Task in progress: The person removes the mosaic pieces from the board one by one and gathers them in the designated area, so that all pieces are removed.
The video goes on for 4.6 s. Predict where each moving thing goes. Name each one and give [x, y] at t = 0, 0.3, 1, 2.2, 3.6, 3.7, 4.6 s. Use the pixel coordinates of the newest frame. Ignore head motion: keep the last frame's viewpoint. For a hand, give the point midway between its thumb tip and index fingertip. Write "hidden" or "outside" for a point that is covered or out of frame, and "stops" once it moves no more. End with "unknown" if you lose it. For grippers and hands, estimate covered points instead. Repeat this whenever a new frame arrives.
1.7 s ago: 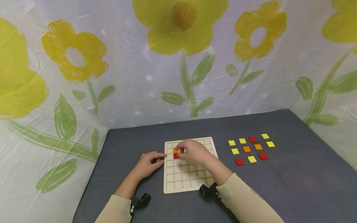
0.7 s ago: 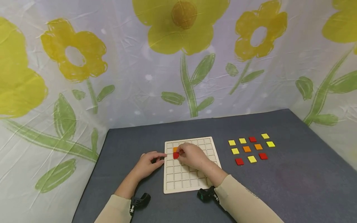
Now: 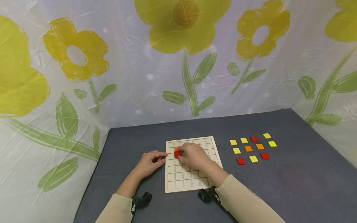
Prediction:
red square mosaic tile: [177, 154] [178, 151] [197, 144] [260, 141] [277, 153] [278, 153] hidden
right hand: [174, 154] [175, 149] [194, 143] [255, 140] [271, 151] [271, 151] [243, 137]

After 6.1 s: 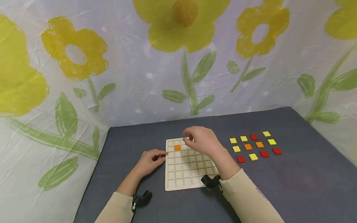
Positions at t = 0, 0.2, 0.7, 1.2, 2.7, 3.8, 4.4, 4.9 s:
orange square mosaic tile: [177, 147] [177, 147] [177, 148] [177, 148] [178, 143] [222, 135] [262, 132] [291, 135]
right hand: [179, 138] [174, 140] [174, 148] [174, 146] [175, 141] [218, 134] [256, 132] [284, 135]

